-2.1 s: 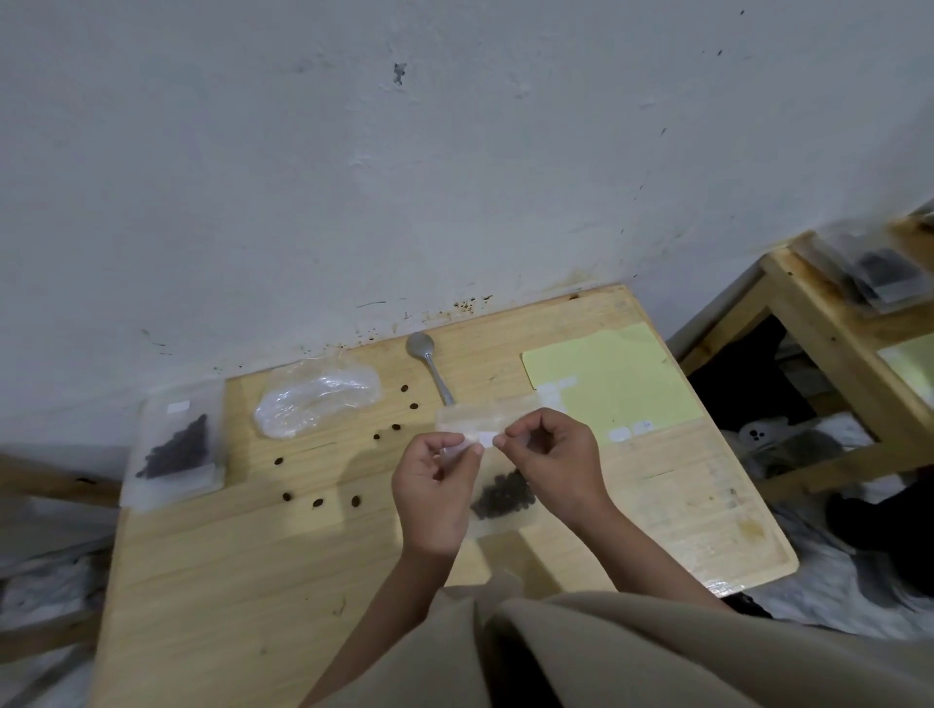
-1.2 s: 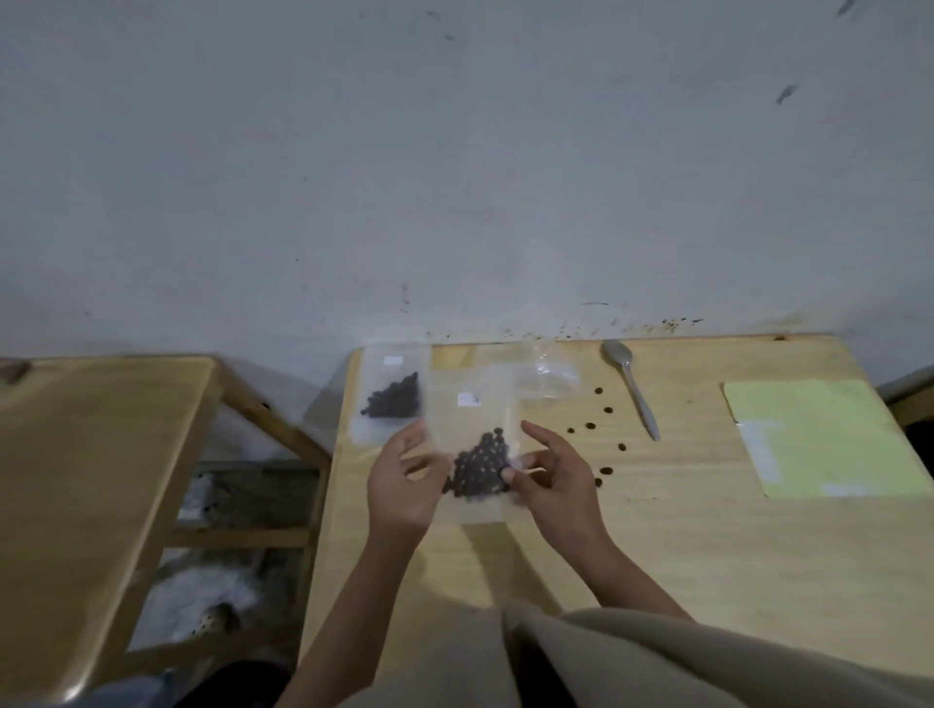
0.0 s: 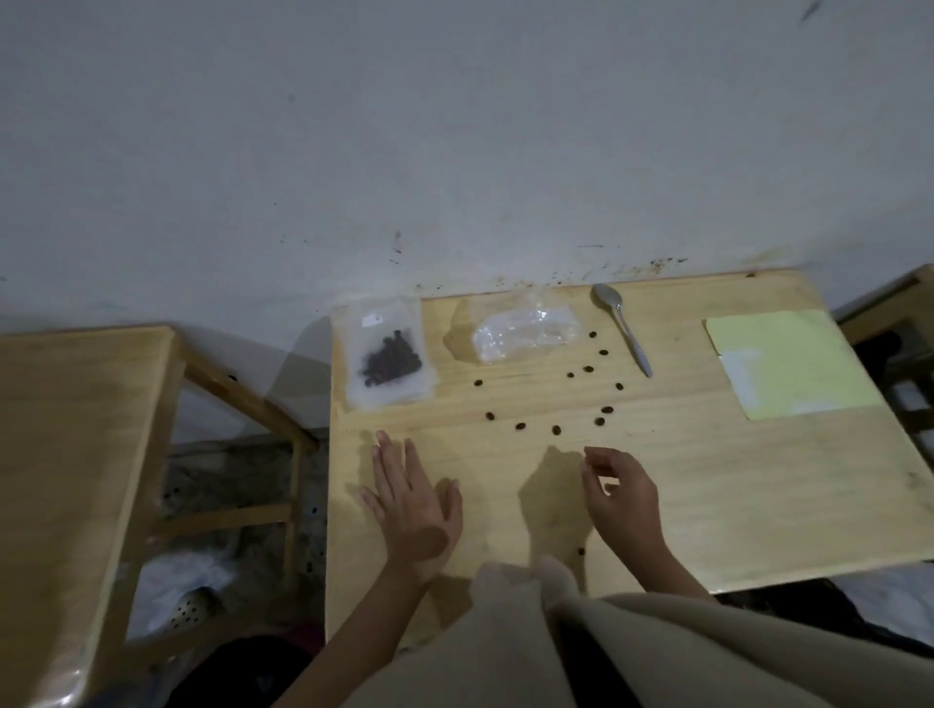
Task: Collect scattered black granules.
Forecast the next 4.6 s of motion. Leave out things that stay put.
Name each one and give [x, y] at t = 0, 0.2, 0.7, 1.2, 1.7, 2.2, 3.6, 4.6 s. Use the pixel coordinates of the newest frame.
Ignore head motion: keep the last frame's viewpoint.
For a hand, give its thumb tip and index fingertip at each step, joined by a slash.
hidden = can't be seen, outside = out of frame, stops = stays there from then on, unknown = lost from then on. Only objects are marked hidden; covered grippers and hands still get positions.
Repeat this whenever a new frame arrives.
black granule: [581, 552] [581, 552] [585, 552] [552, 485] hidden hidden hidden hidden
left hand: [456, 482]/[413, 448] [474, 496]/[428, 456] [475, 501]/[428, 455] stops
right hand: [584, 469]/[584, 453] [612, 520]/[614, 498] [581, 563]/[584, 553] [559, 479]/[551, 494] [563, 429]/[567, 426] [563, 433]/[567, 438] [534, 434]/[539, 433] [495, 418]/[496, 418]

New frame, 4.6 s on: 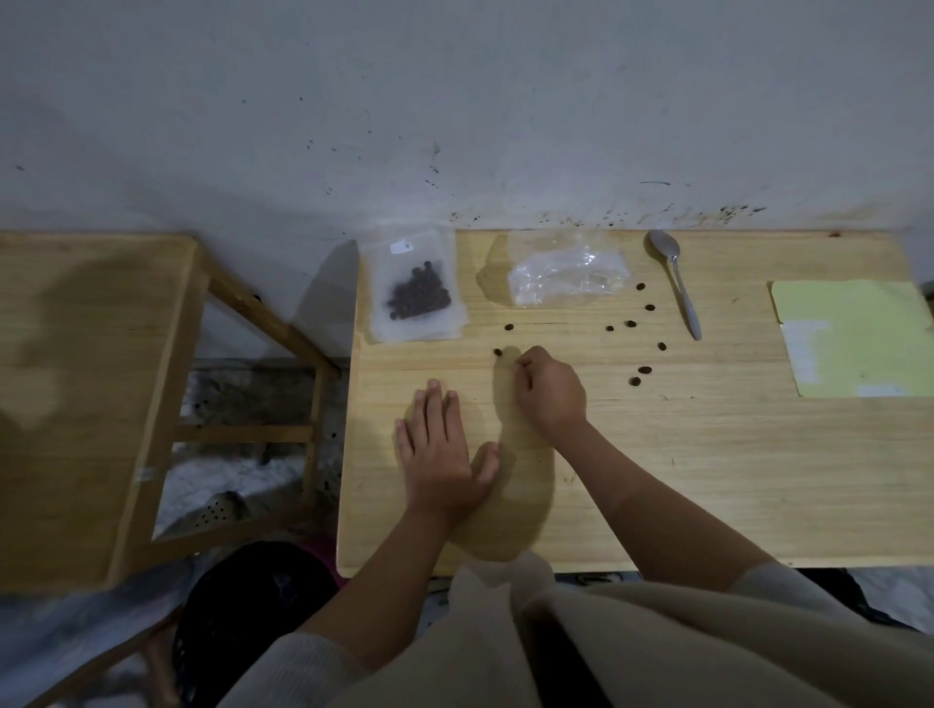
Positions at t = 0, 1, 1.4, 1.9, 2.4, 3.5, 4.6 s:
left hand: [492, 447]/[449, 399] [491, 446]/[448, 396] [495, 445]/[448, 398] [492, 446]/[448, 397] [492, 445]/[451, 402] [613, 419]/[564, 373] [616, 419]/[564, 373]
right hand: [521, 363]/[521, 364] [527, 347]/[523, 354] [511, 335]/[510, 332] [528, 342]/[529, 356] [637, 402]/[622, 408] [646, 370]/[647, 370] [637, 329]/[625, 322]

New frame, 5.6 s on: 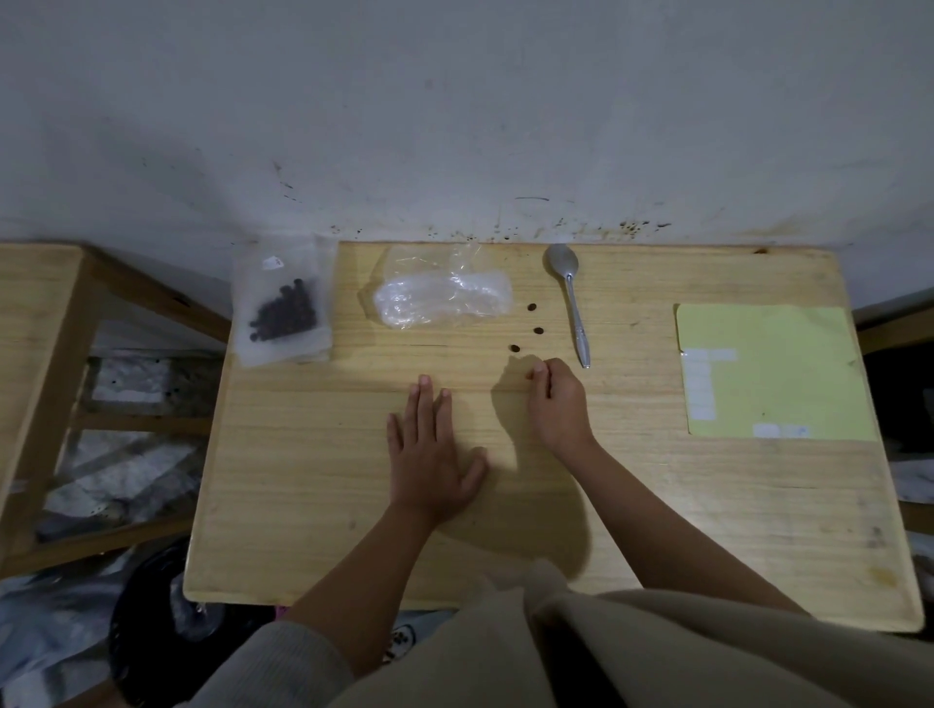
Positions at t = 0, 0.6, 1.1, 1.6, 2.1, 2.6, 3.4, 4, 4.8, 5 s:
left hand: [483, 452]/[442, 399] [484, 451]/[443, 400] [485, 450]/[442, 399] [485, 451]/[442, 399] [484, 451]/[443, 398] [485, 451]/[443, 398] [509, 421]/[470, 379] [516, 413]/[484, 366] stops
right hand: [541, 364]/[528, 378] [556, 379]/[548, 408] [544, 375]/[547, 376] [550, 368]/[553, 379] [534, 366]/[514, 375] [508, 350]/[526, 386] [549, 329]/[539, 355] [551, 318]/[547, 360] [548, 344]/[551, 321] [547, 340]/[548, 329]

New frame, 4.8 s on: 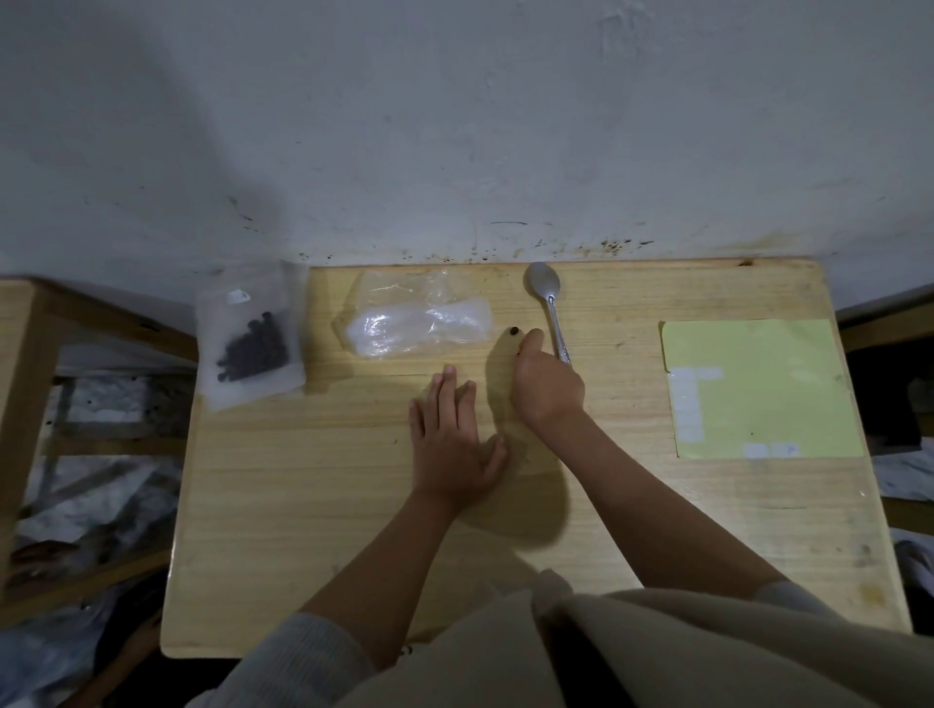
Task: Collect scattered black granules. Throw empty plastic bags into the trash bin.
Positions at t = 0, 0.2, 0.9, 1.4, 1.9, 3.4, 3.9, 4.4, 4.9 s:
empty crumpled clear plastic bag: [417, 317] [417, 317] [417, 317] [417, 317] [417, 317] [594, 488] outside outside outside
left hand: [503, 438]/[466, 393] [503, 440]/[466, 394] [501, 441]/[467, 395] [504, 438]/[467, 393] [503, 441]/[468, 393] [535, 499]/[547, 449] outside outside/[751, 707] outside/[736, 691]
right hand: [532, 369]/[533, 344] [530, 366]/[531, 353] [523, 358]/[523, 380] [520, 328]/[521, 366] [518, 327]/[512, 333] [669, 556]/[657, 556] outside outside outside

